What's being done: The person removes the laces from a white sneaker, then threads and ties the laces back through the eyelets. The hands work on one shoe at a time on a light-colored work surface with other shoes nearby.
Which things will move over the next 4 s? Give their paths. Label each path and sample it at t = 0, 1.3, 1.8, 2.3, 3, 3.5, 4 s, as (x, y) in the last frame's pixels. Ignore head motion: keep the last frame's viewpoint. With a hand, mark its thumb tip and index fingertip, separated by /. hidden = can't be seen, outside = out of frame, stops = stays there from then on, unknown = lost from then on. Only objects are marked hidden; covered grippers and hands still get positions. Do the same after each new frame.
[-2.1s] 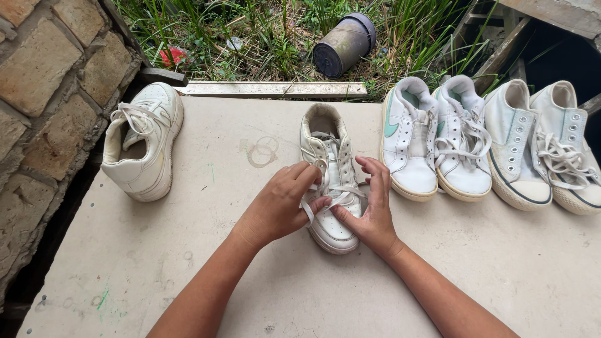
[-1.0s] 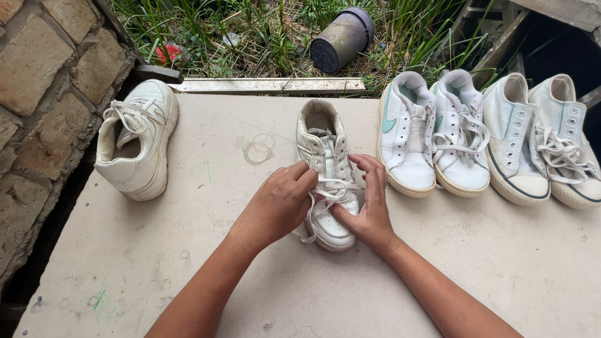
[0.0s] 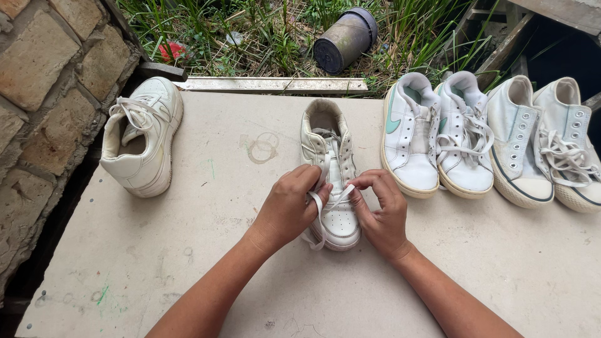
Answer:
white shoelace: (329, 201) (387, 192) (352, 212) (404, 204) (361, 216) (381, 191) (377, 195)
left hand: (331, 187)/(316, 191) (332, 188)/(320, 190) (333, 188)/(321, 189) (333, 189)/(321, 191) (337, 214)/(354, 185) (314, 177)/(315, 160) (367, 246)/(343, 179)
right hand: (350, 190)/(351, 185) (422, 168)/(423, 167) (358, 196)/(353, 181) (396, 175)/(400, 176) (347, 212)/(347, 201) (378, 177)/(382, 149) (387, 194)/(374, 177)

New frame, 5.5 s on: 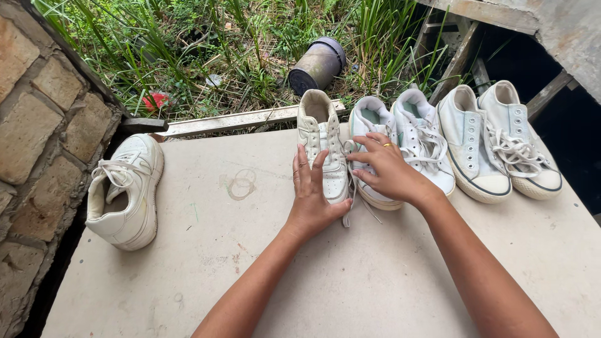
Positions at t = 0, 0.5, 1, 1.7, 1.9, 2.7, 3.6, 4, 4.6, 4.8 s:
off-white leather sneaker: (323, 147) (334, 147) (336, 151) (318, 170) stops
white shoelace: (351, 183) (352, 197) stops
off-white leather sneaker: (126, 192) (126, 192) (126, 192) (149, 180) (145, 180) (253, 220) (292, 236) stops
white shoelace: (116, 171) (116, 171) (116, 171) (116, 171) (116, 171) (248, 215) (290, 221) (289, 219) (290, 219) (290, 214)
left hand: (350, 204)/(324, 150) (341, 183)/(315, 149) (345, 188)/(318, 150) (185, 176)/(153, 160) (169, 185)/(142, 156) (227, 206)/(225, 197) (279, 205)/(284, 196) (243, 190)/(245, 182) (279, 207)/(276, 204) (272, 203)/(268, 199)
right hand: (355, 175)/(349, 158) (352, 211)/(359, 169) (368, 193)/(362, 164) (323, 252)/(304, 230) (323, 250)/(306, 228) (325, 236)/(321, 203) (313, 252)/(313, 218) (323, 231)/(326, 213) (311, 222)/(313, 216) (318, 215)/(321, 210)

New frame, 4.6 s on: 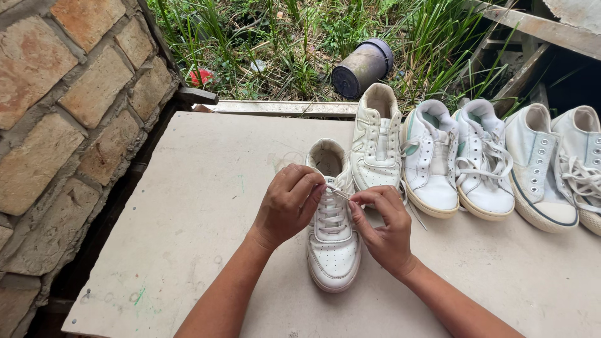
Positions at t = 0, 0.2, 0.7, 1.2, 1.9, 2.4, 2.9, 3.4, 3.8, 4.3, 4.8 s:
white shoelace: (331, 200) (331, 195) (333, 184) (330, 195) (331, 195) (330, 192) (330, 197) stops
left hand: (322, 186)/(320, 183) (316, 181)/(313, 177) (254, 149)/(251, 150) (312, 179)/(305, 172) (307, 173)/(306, 172) (225, 144)/(226, 143) (283, 165)/(279, 150) (317, 183)/(321, 177) (314, 190)/(317, 180) (324, 200)/(321, 180) (323, 200)/(320, 179)
right hand: (352, 205)/(354, 199) (359, 199)/(363, 194) (418, 170)/(423, 173) (375, 184)/(379, 167) (350, 195)/(359, 195) (430, 158)/(427, 166) (391, 180)/(390, 166) (335, 206)/(331, 194) (338, 200)/(333, 191) (324, 195)/(325, 188) (348, 192)/(341, 192)

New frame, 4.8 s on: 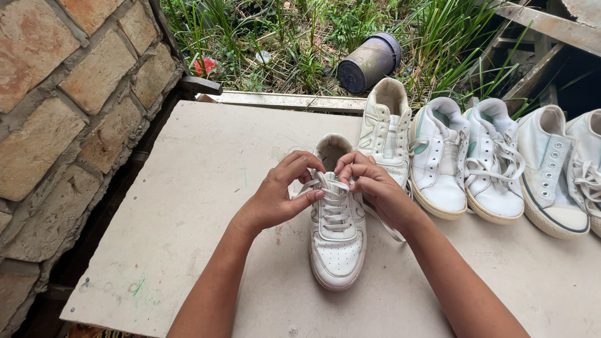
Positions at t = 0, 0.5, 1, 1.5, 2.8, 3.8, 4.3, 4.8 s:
left hand: (326, 196)/(323, 174) (335, 180)/(324, 178) (286, 158)/(284, 164) (341, 177)/(343, 175) (334, 183)/(332, 180) (321, 154)/(318, 159) (325, 156)/(323, 163) (342, 175)/(335, 177)
right hand: (352, 189)/(345, 188) (356, 171)/(351, 171) (362, 172)/(356, 174) (357, 180)/(352, 170) (354, 184)/(352, 173) stops

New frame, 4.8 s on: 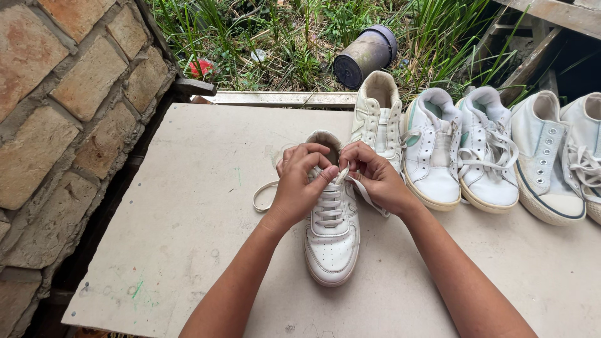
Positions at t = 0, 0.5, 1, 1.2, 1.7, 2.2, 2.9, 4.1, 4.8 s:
left hand: (337, 171)/(330, 173) (301, 142)/(302, 151) (337, 180)/(336, 173) (339, 177)/(335, 173) (297, 145)/(299, 148) (324, 157)/(323, 154) (329, 210)/(330, 170) (320, 180)/(320, 171) (321, 181)/(323, 166)
right hand: (345, 179)/(344, 168) (344, 179)/(342, 169) (344, 179)/(343, 168) (345, 180)/(344, 167) (345, 177)/(343, 169) (340, 177)/(337, 165) (340, 192)/(337, 183) (362, 186)/(368, 185) (349, 190)/(353, 183)

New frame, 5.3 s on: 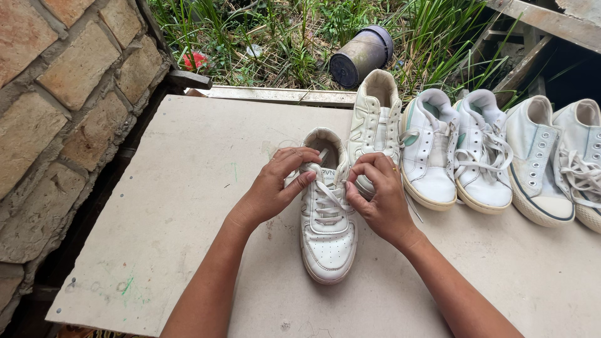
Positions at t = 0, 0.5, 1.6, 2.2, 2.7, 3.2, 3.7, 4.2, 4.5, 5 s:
white shoelace: (330, 197) (342, 189) (342, 190) (333, 195) (348, 196) (339, 197) (317, 206) (292, 191) (308, 204) (310, 205)
left hand: (318, 177)/(320, 164) (319, 177)/(320, 167) (319, 175)/(319, 168) (318, 176)/(317, 167) (319, 176)/(320, 169) (319, 191)/(320, 183) (311, 180)/(309, 178) (263, 174)/(283, 160) (311, 171)/(317, 166) (314, 174)/(311, 174)
right hand: (348, 188)/(353, 181) (385, 166)/(390, 167) (382, 165)/(393, 167) (354, 185)/(357, 181) (380, 184)/(377, 177) (370, 186)/(375, 178) (347, 207)/(345, 195) (333, 182)/(328, 173) (322, 186)/(318, 174) (317, 191)/(316, 181)

